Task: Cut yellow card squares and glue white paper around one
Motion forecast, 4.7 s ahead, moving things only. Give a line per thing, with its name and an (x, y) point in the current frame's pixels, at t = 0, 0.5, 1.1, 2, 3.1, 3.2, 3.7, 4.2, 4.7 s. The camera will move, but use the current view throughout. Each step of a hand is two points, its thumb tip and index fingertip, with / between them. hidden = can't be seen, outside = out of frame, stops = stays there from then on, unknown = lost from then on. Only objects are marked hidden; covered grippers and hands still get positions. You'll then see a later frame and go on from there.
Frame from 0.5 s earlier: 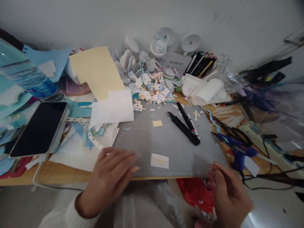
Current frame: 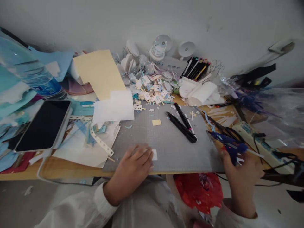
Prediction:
small white paper strip with yellow card: (153, 155) (150, 150) (151, 150) (151, 149) (158, 158) (159, 159) (151, 166) (147, 164) (136, 164)
blue hot glue gun: (232, 146) (211, 148) (182, 150) (180, 153) (229, 143) stops
left hand: (153, 164)/(154, 154) (147, 163)/(150, 151) (149, 165)/(151, 150) (151, 165)/(151, 150) (158, 155)/(155, 157) (160, 154)/(155, 158) (152, 159)/(148, 161) (151, 159)/(148, 160) (142, 157)/(140, 159)

